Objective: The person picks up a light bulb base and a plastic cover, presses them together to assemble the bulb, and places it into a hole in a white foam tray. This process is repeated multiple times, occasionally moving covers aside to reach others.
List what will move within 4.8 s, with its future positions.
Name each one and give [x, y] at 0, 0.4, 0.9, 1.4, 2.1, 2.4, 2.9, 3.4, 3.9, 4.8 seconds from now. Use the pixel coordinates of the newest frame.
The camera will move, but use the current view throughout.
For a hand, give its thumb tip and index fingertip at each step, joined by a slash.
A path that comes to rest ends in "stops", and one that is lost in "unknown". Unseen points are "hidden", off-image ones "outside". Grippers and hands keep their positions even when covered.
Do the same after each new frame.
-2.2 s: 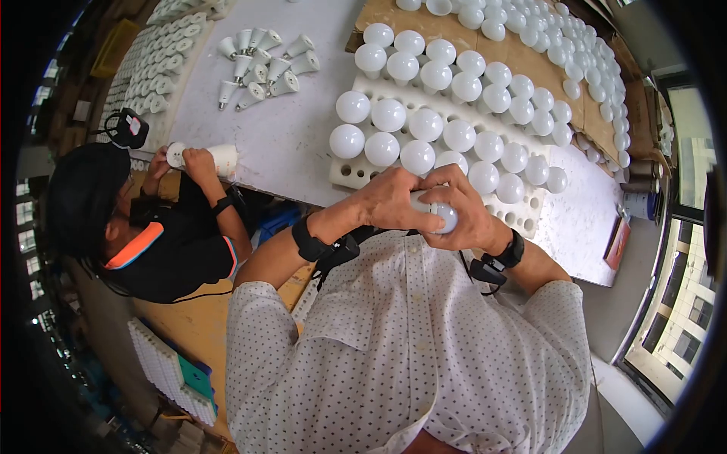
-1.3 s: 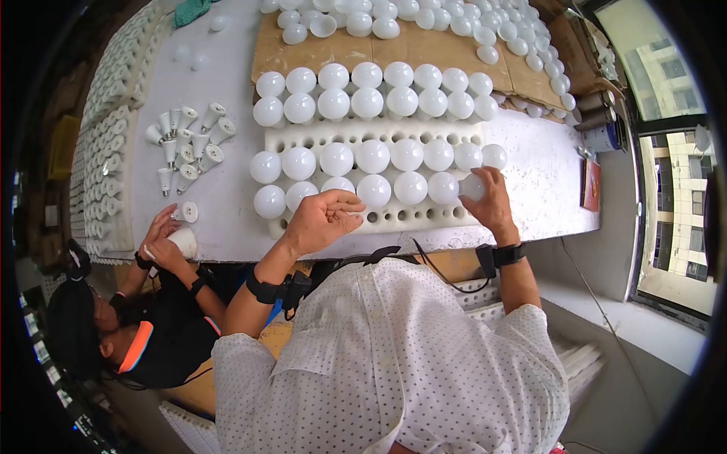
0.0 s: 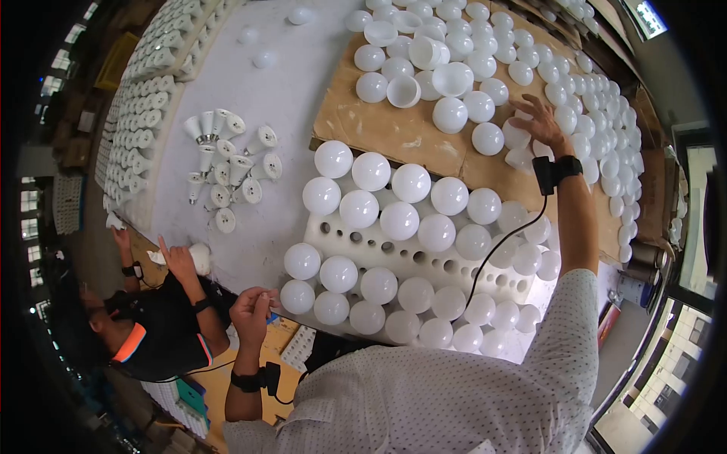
white bulb base: [225, 220] [225, 220] [230, 213] [224, 236] [366, 366] [367, 373] [358, 371] [363, 383] [518, 350] hidden
white plastic dome cover: hidden [529, 139] [544, 165] [550, 256] [408, 399] [407, 404] [374, 401] [378, 405] [528, 365] [512, 349]
white plastic dome cover: hidden hidden hidden [535, 211] [535, 211] [535, 211] [535, 211] [535, 211] [535, 211] [535, 183]
white plastic dome cover: [517, 133] [510, 152] [510, 152] [510, 152] hidden hidden hidden hidden hidden hidden
left hand: [263, 294]/[266, 291] [247, 286]/[247, 282] [221, 232]/[212, 214] [232, 251]/[223, 237] [357, 420]/[379, 383] [357, 424]/[376, 395] [355, 414]/[358, 390] [362, 417]/[365, 396] [361, 373]/[370, 356] [236, 290]/[237, 283]
right hand: [512, 122]/[511, 103] [528, 145]/[527, 120] [549, 160]/[553, 143] [557, 257]/[558, 224] [413, 426]/[410, 366] [404, 428]/[407, 378] [363, 417]/[360, 385] [361, 414]/[361, 410] [516, 365]/[540, 360] [531, 203]/[532, 188]

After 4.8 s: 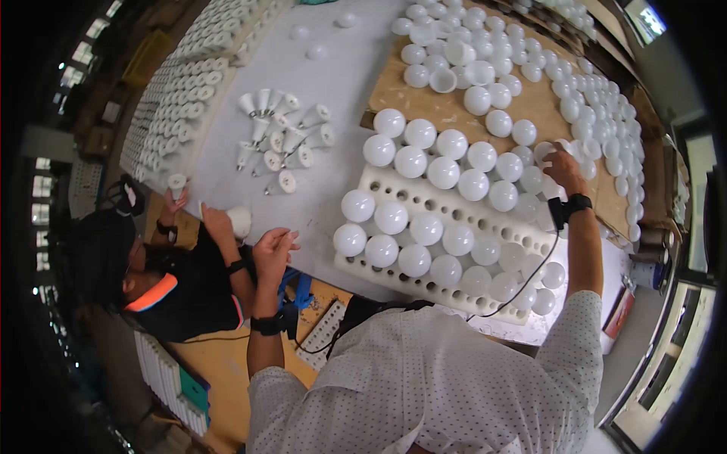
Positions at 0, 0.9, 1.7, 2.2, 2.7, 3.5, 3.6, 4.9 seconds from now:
white bulb base: [285, 182] [285, 184] [418, 289] [413, 294] [407, 308] [372, 268] [348, 272] hidden
white plastic dome cover: [548, 153] [527, 284] [460, 300] [449, 305] [424, 324] [387, 280] [356, 285] [338, 271]
left hand: [287, 234]/[288, 229] [300, 194]/[287, 183] [410, 327]/[424, 306] [412, 331]/[420, 311] [409, 338]/[407, 315] [307, 237]/[305, 223] [279, 222]/[275, 213] [277, 231]/[273, 214]
right hand: [547, 171]/[546, 160] [525, 299]/[538, 253] [463, 327]/[451, 273] [435, 337]/[444, 280] [408, 340]/[404, 303] [379, 294]/[375, 264] [360, 296]/[340, 274] [513, 131]/[528, 109]

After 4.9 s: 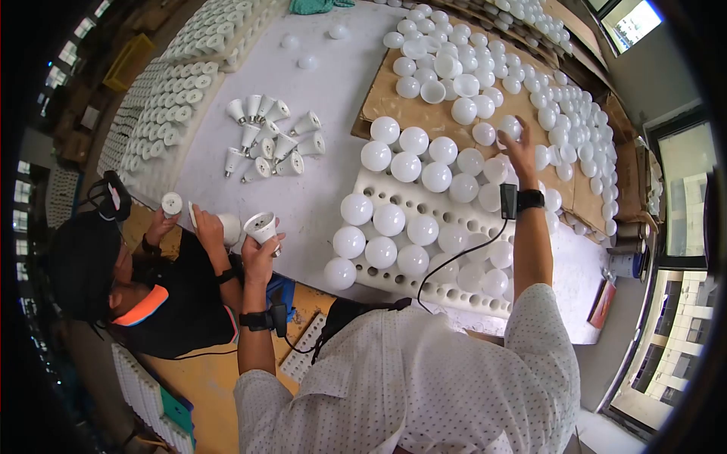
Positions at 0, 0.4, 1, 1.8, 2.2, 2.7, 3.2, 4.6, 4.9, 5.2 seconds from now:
white bulb base: [262, 229] [409, 297] [426, 329] [407, 330] [401, 337] [401, 339] [367, 305] hidden hidden hidden
white plastic dome cover: [510, 128] [478, 252] [463, 294] [432, 319] [422, 322] [421, 328] [394, 290] [372, 284] stops
white bulb base: hidden hidden hidden hidden hidden [235, 293] [235, 293] [271, 282] [439, 355] [454, 389]
white plastic dome cover: hidden hidden hidden hidden hidden hidden hidden [523, 133] [526, 205] [481, 288]
left hand: [275, 236]/[269, 219] [407, 307]/[411, 282] [425, 331]/[426, 310] [411, 339]/[407, 315] [419, 331]/[411, 315] [414, 334]/[408, 313] [296, 225]/[294, 215] [263, 276]/[260, 261] [381, 302]/[386, 274] [435, 323]/[439, 303]
right hand: [500, 137]/[512, 118] [492, 271]/[472, 221] [486, 308]/[456, 267] [420, 343]/[416, 296] [410, 333]/[409, 301] [407, 334]/[404, 319] [391, 297]/[383, 282] [514, 143]/[528, 126] [526, 218]/[524, 182] [501, 305]/[478, 251]

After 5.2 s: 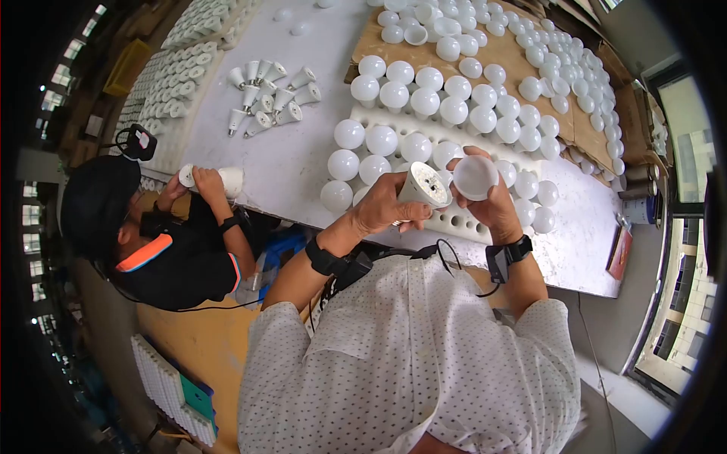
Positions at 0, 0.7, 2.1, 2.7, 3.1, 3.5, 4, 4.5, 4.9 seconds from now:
white bulb base: [425, 187] [369, 231] [421, 229] [422, 216] [421, 222] [402, 197] [358, 203] [331, 195] [350, 202]
white plastic dome cover: [475, 177] [432, 219] [440, 233] [449, 225] [451, 225] [451, 203] [433, 208] [418, 193] [408, 217]
left hand: [427, 210]/[433, 198] [404, 243]/[403, 222] [437, 231]/[422, 239] [439, 237]/[424, 223] [445, 238]/[431, 221] [419, 219]/[417, 181] [392, 218]/[396, 188] [377, 217]/[381, 187] [275, 148]/[270, 136]
right hand: [498, 187]/[466, 145] [415, 257]/[414, 190] [425, 250]/[419, 213] [429, 237]/[427, 206] [430, 239]/[430, 209] [440, 170]/[425, 167] [423, 180]/[410, 175] [395, 212]/[409, 173] [404, 230]/[402, 194]

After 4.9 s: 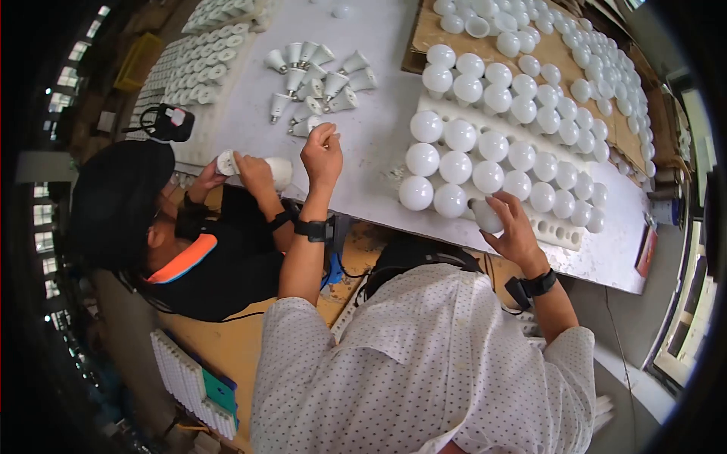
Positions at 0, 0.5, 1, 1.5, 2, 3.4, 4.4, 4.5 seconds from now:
white bulb base: [307, 126] [315, 137] [320, 175] [420, 156] [554, 200] [520, 236] hidden hidden
white plastic dome cover: hidden hidden [583, 85] [636, 117] [584, 198] [538, 243] [591, 240] [589, 244]
left hand: [342, 137]/[334, 123] [307, 142]/[306, 128] [328, 176]/[320, 170] [430, 174]/[425, 149] [561, 225]/[556, 208] [535, 250]/[520, 238] [446, 142]/[446, 142] [437, 138]/[436, 138]
right hand: [488, 230]/[493, 195] [561, 171]/[569, 143] [550, 86]/[561, 83] [642, 125]/[631, 103] [598, 216]/[577, 168] [519, 251]/[530, 223] [588, 237]/[611, 225] [607, 222]/[625, 211]

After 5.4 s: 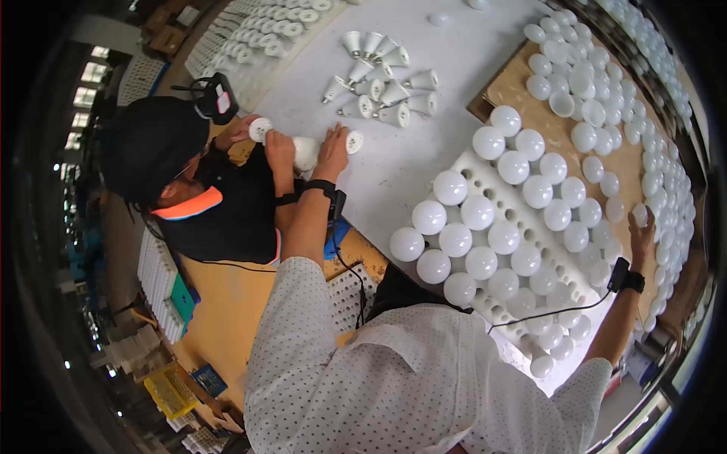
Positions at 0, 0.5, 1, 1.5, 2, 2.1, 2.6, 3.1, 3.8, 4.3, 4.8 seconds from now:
white bulb base: [351, 142] [348, 154] [479, 318] [464, 321] [454, 333] [452, 342] [470, 325] [488, 317] hidden hidden hidden
white plastic dome cover: [641, 215] [580, 319] [520, 318] [495, 326] [473, 332] [471, 341] [491, 324] [503, 320] [482, 308] [482, 308] hidden
white bulb base: hidden hidden [348, 220] [348, 220] [348, 220] [348, 220] [348, 220] [348, 220] [366, 164] [350, 212] [514, 379]
white plastic dome cover: hidden hidden hidden hidden hidden hidden hidden hidden [648, 247] [621, 211] [619, 302]
left hand: [337, 143]/[342, 126] [364, 165]/[358, 146] [468, 341]/[485, 318] [460, 341]/[470, 316] [449, 349]/[454, 323] [447, 357]/[457, 325] [477, 337]/[470, 324] [394, 180]/[396, 167] [359, 162]/[354, 144] [347, 203]/[342, 188] [459, 304]/[476, 277]
right hand: [632, 214]/[646, 206] [571, 337]/[595, 296] [527, 348]/[529, 291] [474, 355]/[503, 302] [445, 348]/[464, 317] [443, 352]/[460, 332] [464, 335]/[497, 313] [489, 322]/[516, 309] [582, 310]/[599, 300] [610, 212]/[626, 202] [611, 307]/[624, 259]

